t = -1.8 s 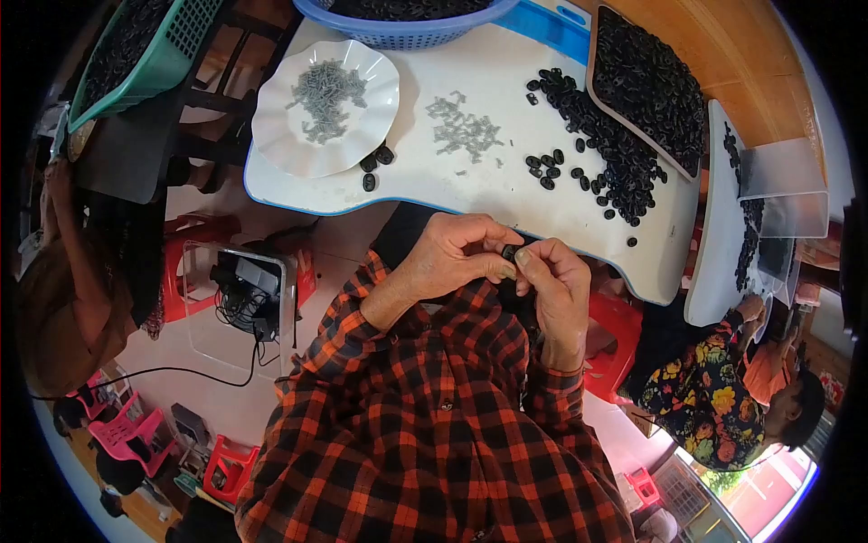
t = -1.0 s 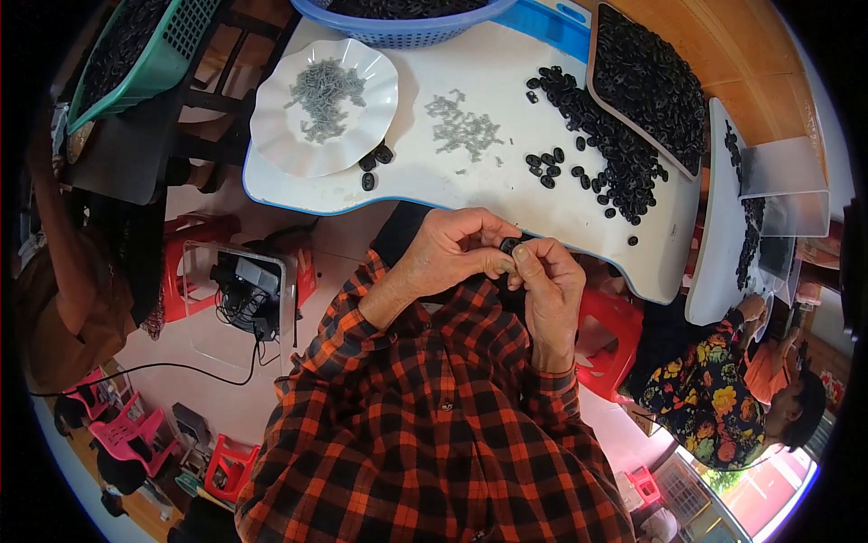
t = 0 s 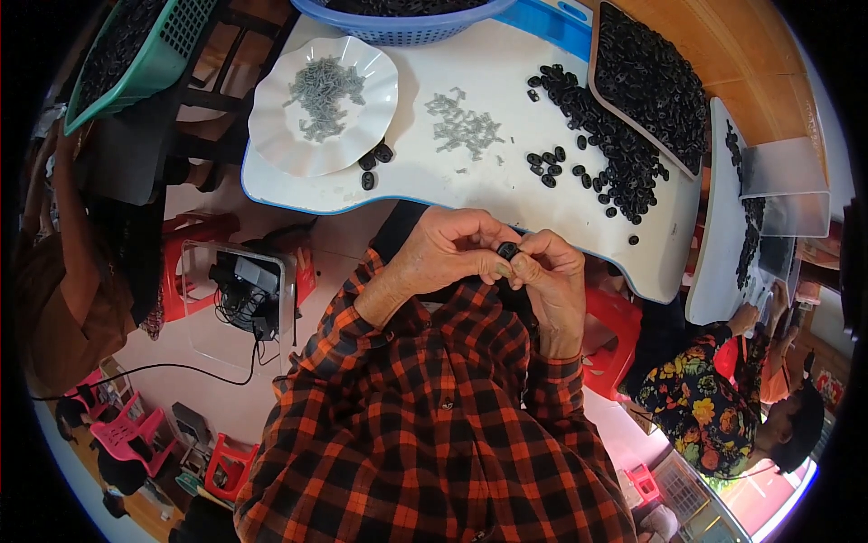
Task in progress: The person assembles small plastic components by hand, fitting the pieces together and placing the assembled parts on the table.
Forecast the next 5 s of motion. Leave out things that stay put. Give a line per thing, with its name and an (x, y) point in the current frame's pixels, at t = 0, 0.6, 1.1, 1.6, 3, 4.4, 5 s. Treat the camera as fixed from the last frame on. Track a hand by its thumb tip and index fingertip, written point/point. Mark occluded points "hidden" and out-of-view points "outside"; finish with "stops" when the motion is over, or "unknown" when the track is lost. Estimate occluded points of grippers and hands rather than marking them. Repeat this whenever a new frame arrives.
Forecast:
black oval plastic cord lock: (507, 251) (505, 258) (500, 256) (500, 246) (502, 242) (475, 229) (458, 229)
left hand: (505, 263)/(514, 241) (502, 268)/(513, 246) (500, 272)/(505, 252) (499, 263)/(506, 236) (500, 260)/(508, 231) (472, 247)/(478, 211) (458, 248)/(462, 213)
right hand: (516, 257)/(519, 255) (514, 264)/(517, 261) (504, 260)/(508, 263) (516, 250)/(507, 249) (517, 249)/(519, 246) (490, 243)/(489, 223) (473, 244)/(474, 227)

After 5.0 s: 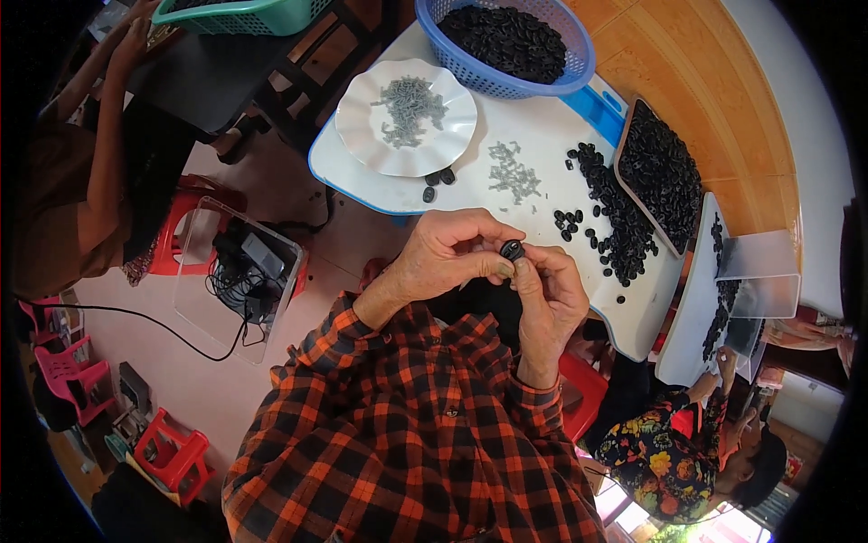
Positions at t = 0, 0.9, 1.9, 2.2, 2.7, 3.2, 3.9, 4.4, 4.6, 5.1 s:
black oval plastic cord lock: (511, 250) (507, 259) (506, 256) (497, 239) hidden hidden hidden hidden hidden hidden
small black plastic plunger: hidden hidden hidden hidden hidden hidden hidden (544, 229) (549, 232) (545, 254)
left hand: (508, 265)/(518, 237) (504, 269)/(515, 249) (499, 271)/(512, 251) (495, 252)/(504, 230) (519, 94)/(512, 71) (498, 203)/(499, 186) (534, 236)/(539, 228) (536, 238)/(542, 230) (538, 237)/(546, 227) (535, 256)/(540, 244)
right hand: (519, 264)/(525, 251) (522, 263)/(521, 255) (516, 265)/(519, 256) (541, 322)/(548, 325) (650, 504)/(626, 504) outside (628, 468)/(610, 474) (576, 357)/(586, 360) (545, 289)/(553, 286) (541, 279)/(548, 276)

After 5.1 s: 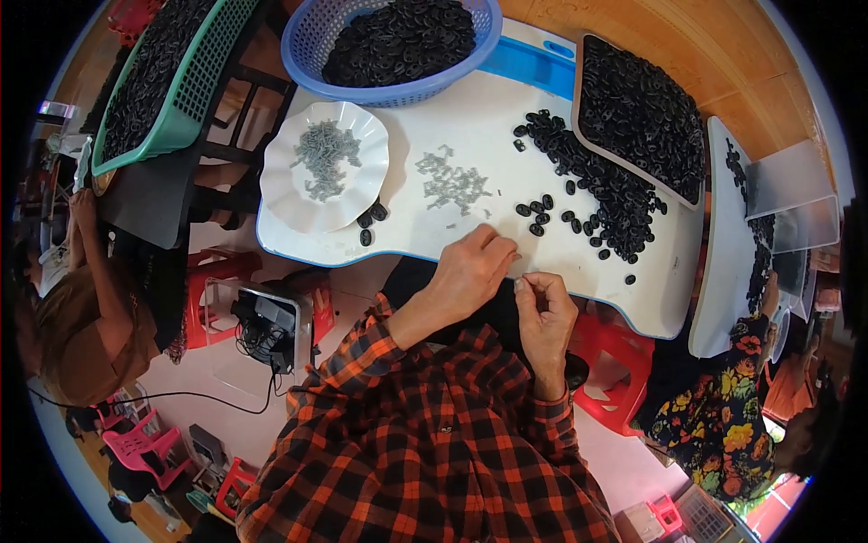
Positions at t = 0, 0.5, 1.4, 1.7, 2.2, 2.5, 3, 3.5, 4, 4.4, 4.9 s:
small black plastic plunger: (517, 257) (515, 274) (513, 270) (513, 267) (512, 268) (510, 268) (508, 268) (515, 250) (515, 257) (517, 259) (513, 263)
tiny metal spring: hidden hidden hidden hidden hidden hidden hidden (492, 250) (497, 254) (501, 258) (506, 263)
left hand: (506, 261)/(508, 248) (506, 274)/(509, 272) (499, 271)/(500, 275) (461, 231)/(459, 222) (459, 223)/(462, 214) (458, 224)/(461, 215) (462, 220)/(467, 212) (481, 251)/(484, 252) (498, 273)/(499, 270) (499, 270)/(503, 267) (492, 260)/(502, 258)
right hand: (520, 284)/(528, 278) (517, 281)/(517, 279) (513, 277)/(513, 273) (516, 273)/(516, 265) (513, 275)/(513, 263) (511, 275)/(511, 263) (507, 274)/(509, 263) (518, 256)/(517, 243) (512, 265)/(518, 253) (516, 267)/(521, 255) (524, 270)/(520, 257)

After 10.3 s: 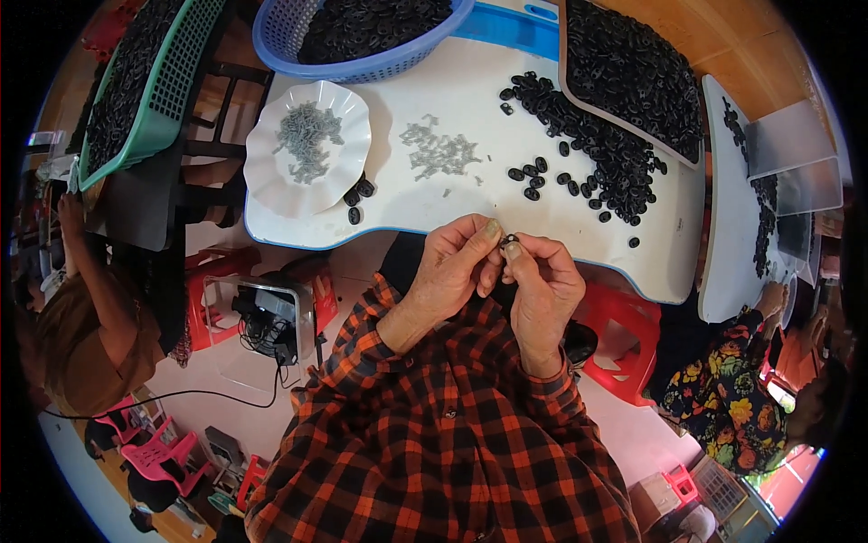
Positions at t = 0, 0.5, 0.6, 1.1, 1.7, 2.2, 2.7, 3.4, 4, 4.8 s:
small black plastic plunger: (510, 239) (507, 242) (507, 243) (501, 249) (490, 251) (488, 248) (490, 247) (480, 251) stops
right hand: (516, 248)/(518, 240) (514, 252)/(516, 245) (512, 253)/(515, 247) (508, 260)/(514, 252) (496, 260)/(500, 249) (497, 257)/(497, 249) (502, 251)/(496, 242) (489, 260)/(491, 253) (484, 257)/(485, 252) (482, 260)/(484, 256)

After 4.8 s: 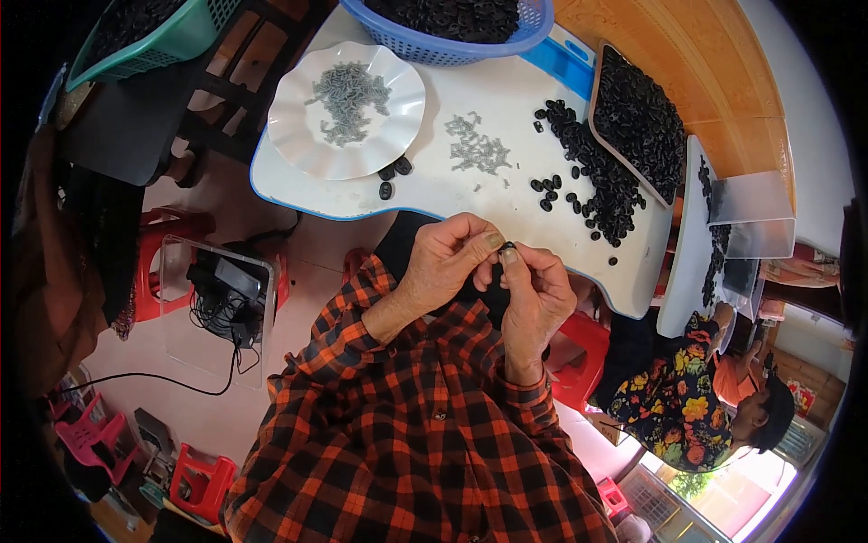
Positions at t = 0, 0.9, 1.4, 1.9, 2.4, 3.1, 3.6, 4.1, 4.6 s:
small black plastic plunger: (507, 247) (511, 244) (509, 245) (515, 249) (539, 248) stops
black oval plastic shell: (536, 185) (536, 185) (536, 185) (536, 185) (541, 187) (536, 207) (531, 238) (531, 254) (527, 245)
left hand: (495, 237)/(500, 243) (497, 238)/(501, 242) (496, 237)/(498, 243) (504, 245)/(506, 249) (532, 201)/(535, 190) (535, 217)/(538, 203) (525, 252)/(537, 227) (526, 244)/(531, 233) (524, 258)/(532, 232)
right hand: (514, 255)/(515, 251) (519, 252)/(518, 249) (521, 253)/(520, 242) (519, 256)/(518, 250) (540, 253)/(540, 251) (546, 253)/(546, 249) stops

